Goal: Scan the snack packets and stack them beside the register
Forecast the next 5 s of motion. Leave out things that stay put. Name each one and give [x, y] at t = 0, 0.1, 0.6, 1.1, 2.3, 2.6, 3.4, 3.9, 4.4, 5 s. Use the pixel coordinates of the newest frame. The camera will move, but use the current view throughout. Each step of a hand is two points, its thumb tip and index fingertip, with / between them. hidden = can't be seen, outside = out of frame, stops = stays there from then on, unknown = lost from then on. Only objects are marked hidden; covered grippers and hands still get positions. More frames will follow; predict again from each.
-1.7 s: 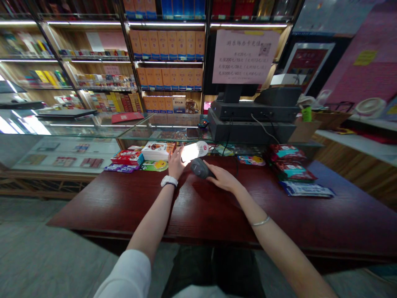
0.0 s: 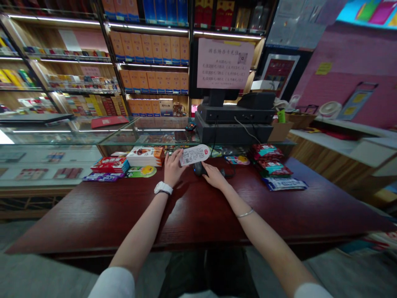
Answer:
green snack packet with white back: [195, 155] [195, 154] [195, 155] [201, 157] [199, 163] [198, 164] [204, 160] [235, 163] [243, 160] [237, 157]
left hand: [186, 164]/[183, 150] [186, 163]/[183, 149] [186, 163]/[184, 149] [194, 168]/[190, 153] [188, 169]/[191, 152] [186, 167]/[189, 154] [194, 169]/[197, 154] [226, 171]/[230, 159] [232, 165]/[238, 156] [229, 161]/[233, 154]
right hand: [203, 175]/[201, 162] [203, 175]/[199, 162] [207, 166]/[205, 161] [212, 163]/[206, 156] [208, 163]/[204, 158] [208, 163]/[203, 158] [214, 167]/[211, 154] [245, 171]/[242, 159] [253, 167]/[247, 154] [247, 161]/[243, 154]

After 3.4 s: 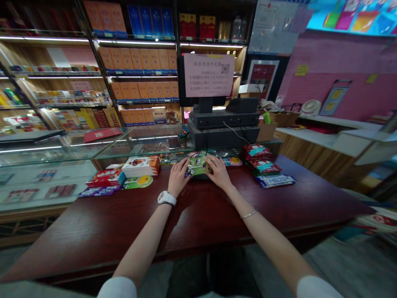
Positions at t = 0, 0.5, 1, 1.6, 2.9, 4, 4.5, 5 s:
green snack packet with white back: [198, 166] [227, 166] [234, 161] [229, 160] stops
left hand: [189, 175]/[190, 160] [219, 174]/[222, 162] [225, 167]/[230, 158] [222, 164]/[225, 157] [234, 171]/[230, 165] [228, 167]/[226, 157] [213, 173]/[212, 161] [175, 184]/[174, 172]
right hand: [208, 171]/[204, 159] [238, 172]/[233, 161] [245, 168]/[238, 155] [239, 162]/[235, 156] [238, 168]/[238, 161] [234, 166]/[235, 156] [219, 171]/[220, 159] [185, 185]/[183, 169]

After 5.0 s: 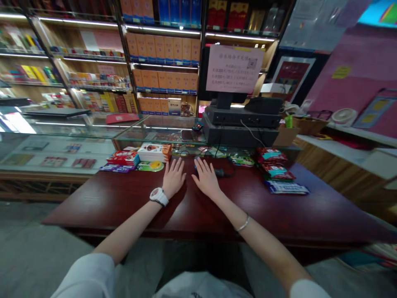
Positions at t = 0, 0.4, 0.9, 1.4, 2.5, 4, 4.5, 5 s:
green and yellow snack packet: [150, 166] [150, 166] [150, 166] [150, 167] [155, 163] [206, 153] [205, 157] [204, 159]
left hand: [185, 173]/[185, 162] [154, 172]/[153, 162] [145, 172]/[144, 165] [146, 172]/[144, 167] [148, 169]/[147, 161] [196, 162]/[197, 160] [193, 158]/[189, 150] [192, 160]/[192, 159]
right hand: [194, 175]/[195, 160] [170, 182]/[169, 168] [157, 179]/[160, 167] [155, 175]/[159, 165] [161, 166]/[163, 162] [213, 162]/[217, 149] [212, 163]/[214, 153] [214, 161]/[213, 160]

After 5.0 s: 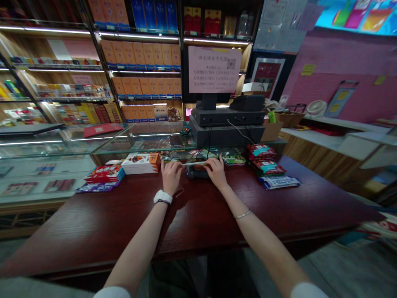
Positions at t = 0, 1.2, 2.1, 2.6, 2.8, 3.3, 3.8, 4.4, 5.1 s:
green and yellow snack packet: [195, 164] [197, 163] [197, 163] [195, 166] [195, 165] [192, 162] [184, 159] [181, 159] [177, 157]
left hand: [182, 167]/[182, 166] [191, 175]/[188, 163] [191, 176]/[190, 165] [188, 177]/[190, 167] [187, 176]/[189, 167] [186, 173]/[187, 165] [180, 171]/[179, 163] [179, 170]/[177, 163] [174, 168]/[172, 161]
right hand: [205, 165]/[204, 164] [209, 165]/[206, 169] [209, 166]/[206, 167] [207, 169]/[202, 161] [206, 169]/[201, 161] [205, 169]/[201, 158] [199, 176]/[197, 164] [201, 183]/[194, 172] [198, 175]/[196, 164]

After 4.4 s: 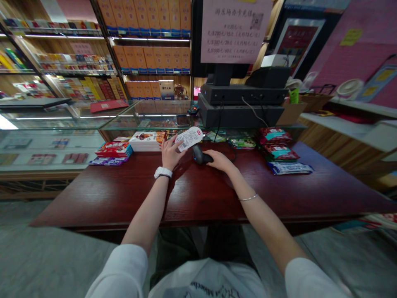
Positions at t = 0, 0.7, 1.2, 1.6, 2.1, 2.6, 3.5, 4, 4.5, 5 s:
green and yellow snack packet: [189, 138] [184, 136] [186, 138] [182, 140] [183, 140] [183, 136] [190, 138] [200, 144] stops
left hand: [185, 149]/[184, 142] [181, 147]/[178, 140] [181, 149]/[180, 144] [179, 150]/[178, 145] [179, 150]/[178, 146] [180, 147]/[178, 143] [185, 148]/[183, 144] [193, 154]/[193, 149] [193, 155]/[193, 147] [192, 148]/[191, 146]
right hand: [207, 164]/[200, 153] [205, 156]/[204, 145] [203, 157]/[200, 147] [203, 156]/[201, 146] [203, 156]/[201, 145] [204, 159]/[201, 145] [199, 157]/[197, 144] [211, 153]/[209, 136] [210, 150]/[207, 139] [210, 147]/[207, 143]

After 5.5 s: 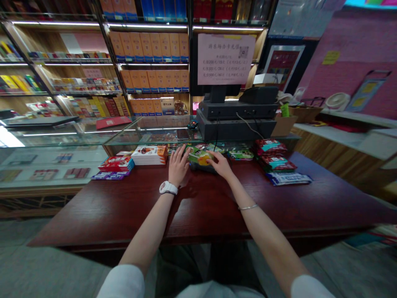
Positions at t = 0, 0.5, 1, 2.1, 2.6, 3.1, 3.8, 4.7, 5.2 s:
green and yellow snack packet: [200, 156] [200, 156] [203, 157] [242, 152] stops
left hand: [187, 163]/[190, 149] [189, 163]/[190, 152] [194, 164]/[193, 156] [235, 158]/[234, 152] [237, 157]/[235, 152] [241, 164]/[241, 160] [244, 167]/[242, 160] [245, 166]/[242, 159] [231, 164]/[231, 157]
right hand: [208, 159]/[205, 152] [205, 162]/[206, 149] [211, 164]/[209, 154] [252, 157]/[247, 152] [252, 156]/[246, 152] [251, 157]/[247, 151] [252, 162]/[249, 156] [251, 163]/[250, 155] [240, 163]/[238, 153]

